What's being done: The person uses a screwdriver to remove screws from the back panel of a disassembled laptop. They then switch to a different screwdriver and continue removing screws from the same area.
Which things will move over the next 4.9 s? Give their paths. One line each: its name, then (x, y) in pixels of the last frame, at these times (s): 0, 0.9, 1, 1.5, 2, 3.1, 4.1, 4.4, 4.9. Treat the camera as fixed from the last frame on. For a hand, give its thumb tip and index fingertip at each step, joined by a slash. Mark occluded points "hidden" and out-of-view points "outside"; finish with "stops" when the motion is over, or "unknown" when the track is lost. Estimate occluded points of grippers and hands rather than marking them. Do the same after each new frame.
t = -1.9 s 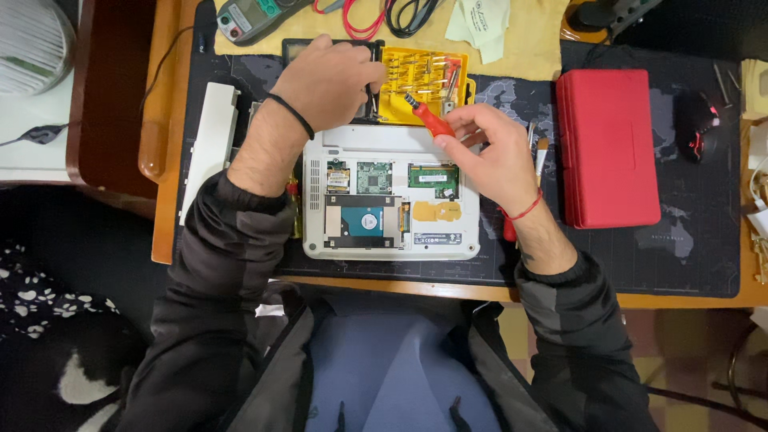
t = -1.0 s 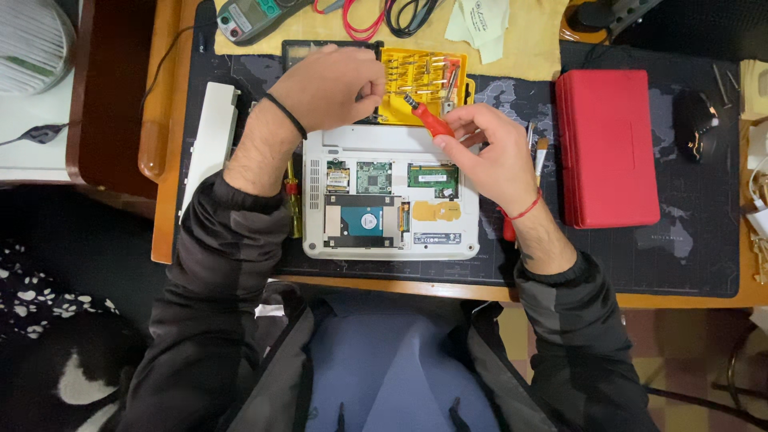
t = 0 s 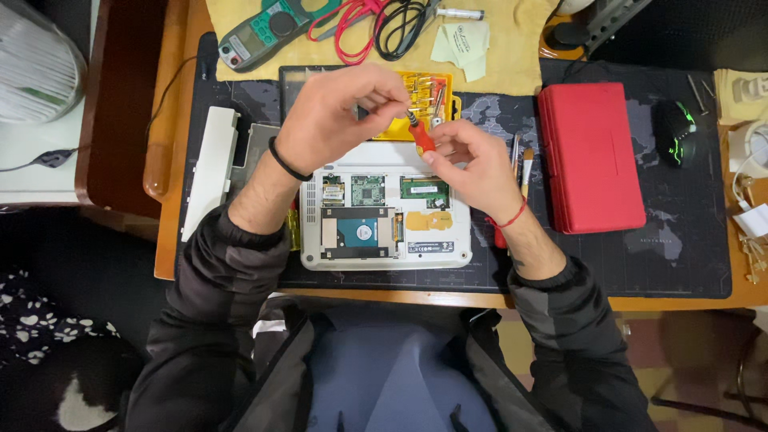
red and yellow screwdriver handle: (424, 138) (427, 151) (427, 152) (430, 152) (475, 133) (495, 166) (479, 215) (476, 224) (471, 229)
small metal screwdriver bit: (403, 109) (415, 124) (415, 124) (413, 124) (418, 125) (448, 185) hidden hidden hidden
left hand: (399, 106)/(401, 106) (418, 126)/(415, 118) (417, 126)/(412, 120) (415, 121)/(415, 121) (423, 129)/(427, 124) (398, 178)/(399, 167) (401, 181)/(401, 171) stops
right hand: (427, 155)/(431, 139) (433, 160)/(428, 145) (441, 162)/(432, 142) (441, 158)/(431, 144) (478, 155)/(472, 115) (468, 174)/(471, 173) (452, 218)/(456, 204) (449, 218)/(453, 208) (446, 215)/(450, 210)

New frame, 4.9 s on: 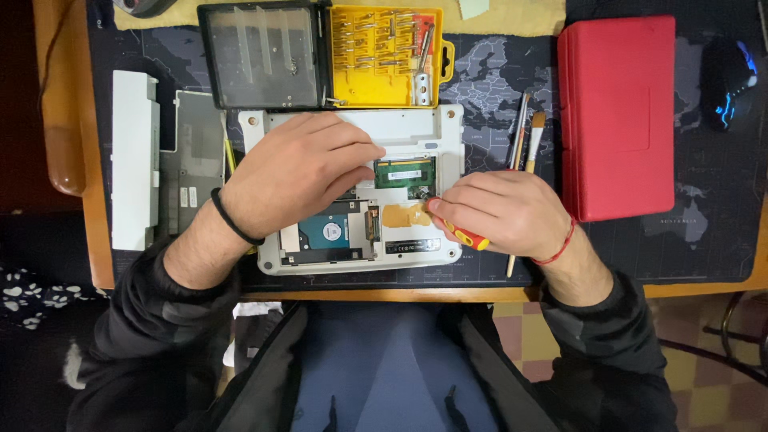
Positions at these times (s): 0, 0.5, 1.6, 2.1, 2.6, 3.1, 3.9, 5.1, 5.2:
red and yellow screwdriver handle: (461, 230) (455, 236) (485, 157) (492, 168) (477, 207) (472, 224) (448, 240) (485, 208) (474, 218)
small metal screwdriver bit: hidden hidden (433, 169) (435, 176) (435, 190) (434, 196) hidden (436, 182) (429, 190)
left hand: (378, 174)/(376, 158) (378, 174)/(377, 159) (375, 175)/(369, 164) (375, 175)/(367, 166) (374, 182)/(371, 172) (377, 176)/(363, 173) (370, 167)/(365, 172) (395, 173)/(399, 169) (376, 163)/(395, 163)
right hand: (431, 211)/(435, 207) (433, 212)/(437, 214) (457, 163)/(459, 157) (461, 170)/(463, 166) (440, 207)/(451, 198) (440, 211)/(446, 202) (431, 213)/(426, 212) (448, 205)/(456, 189) (437, 216)/(442, 195)

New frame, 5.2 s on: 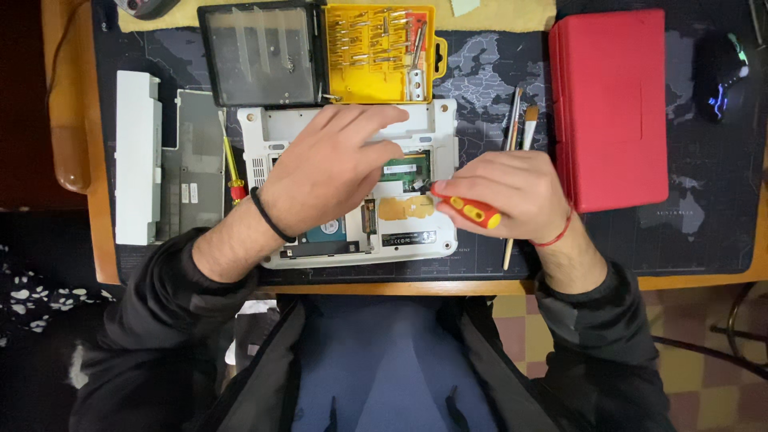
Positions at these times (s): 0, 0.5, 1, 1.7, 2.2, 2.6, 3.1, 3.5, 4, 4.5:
red and yellow screwdriver handle: (469, 209) (443, 230) (461, 225) (445, 226) (444, 228) (447, 232) (442, 236) (443, 236) (443, 237) (455, 236)
left hand: (373, 158)/(391, 157) (361, 162)/(381, 159) (358, 165)/(371, 168) (351, 151)/(379, 152) (356, 165)/(373, 163) (353, 169)/(374, 165) (353, 166)/(378, 164) (357, 164)/(375, 165) (356, 160)/(376, 157) (370, 173)/(390, 169)
right hand: (433, 208)/(437, 187) (427, 205)/(421, 202) (431, 214)/(435, 202) (427, 206)/(420, 199) (430, 206)/(421, 199) (432, 208)/(424, 203) (421, 210)/(424, 205) (421, 211)/(423, 206) (418, 213)/(425, 208) (430, 216)/(438, 208)

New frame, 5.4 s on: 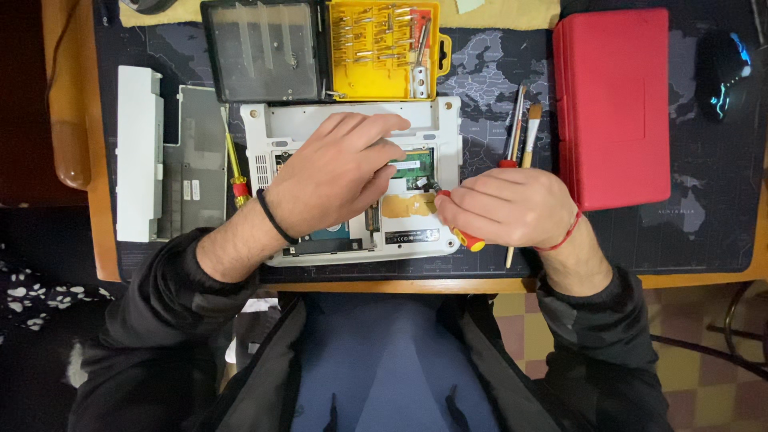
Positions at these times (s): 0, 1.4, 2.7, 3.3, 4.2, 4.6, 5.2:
red and yellow screwdriver handle: (462, 229) (456, 107) (442, 104) stops
left hand: (391, 167)/(393, 164) (408, 203)/(387, 192) (402, 177)/(390, 194) (396, 166)/(392, 182) (412, 153)/(381, 164) (384, 145)/(377, 174) (390, 152)/(373, 169)
right hand: (440, 199)/(450, 205) (435, 122)/(445, 130) (425, 124)/(445, 118) stops

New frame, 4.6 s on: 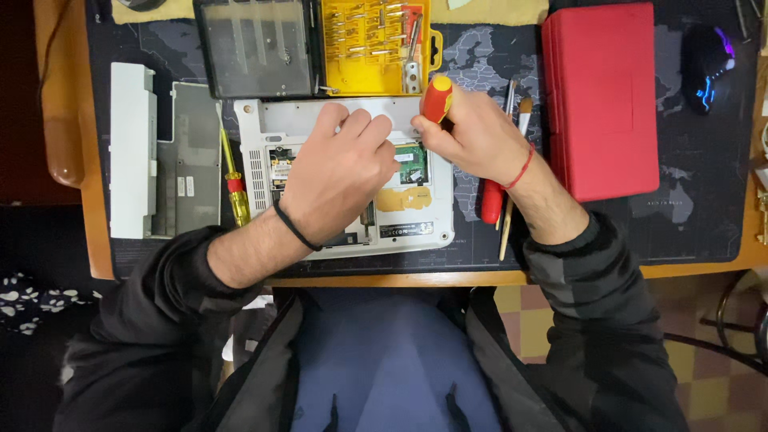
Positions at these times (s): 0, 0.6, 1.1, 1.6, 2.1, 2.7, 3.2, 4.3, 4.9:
red and yellow screwdriver handle: (434, 102) (435, 100) (484, 166) (467, 198) (463, 206) (485, 134) (457, 147) (466, 146) (461, 156)
left hand: (377, 141)/(371, 169) (384, 148)/(367, 165) (342, 142)/(351, 172) (346, 145)/(354, 171) (375, 139)/(355, 169) (378, 134)/(362, 149) (380, 143)/(370, 144) (369, 143)/(363, 162) (373, 143)/(366, 155)
right hand: (419, 122)/(432, 119) (418, 121)/(436, 115) (446, 178)/(455, 161) (428, 191)/(449, 182) (425, 190)/(450, 183) (450, 155)/(454, 146) (429, 157)/(435, 152) (434, 160)/(441, 151) (430, 166)/(434, 153)

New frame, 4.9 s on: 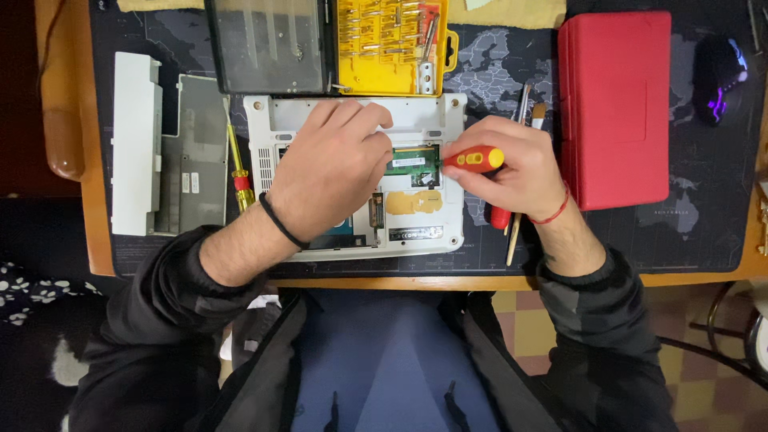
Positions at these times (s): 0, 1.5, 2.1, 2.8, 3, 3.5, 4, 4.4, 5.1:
red and yellow screwdriver handle: (474, 160) (491, 123) (502, 108) (497, 114) (494, 119) (498, 115) (492, 112) (487, 116) (466, 143)
small metal screwdriver bit: (436, 166) (439, 148) (452, 142) (448, 147) (440, 143) (436, 117) (428, 117) (424, 124) (413, 121)
left hand: (385, 143)/(377, 155) (406, 150)/(410, 150) (423, 177)/(427, 167) (418, 157)/(422, 157) (420, 144)/(424, 141) (290, 40)/(299, 43) (346, 71)/(337, 83) (344, 75)/(336, 80) (404, 116)/(407, 116)
right hand: (442, 168)/(447, 155) (459, 140)/(469, 119) (470, 126)/(482, 118) (465, 134)/(478, 120) (462, 136)/(473, 119) (485, 120)/(478, 101) (483, 118)/(485, 102) (479, 124)/(480, 106) (453, 156)/(475, 135)

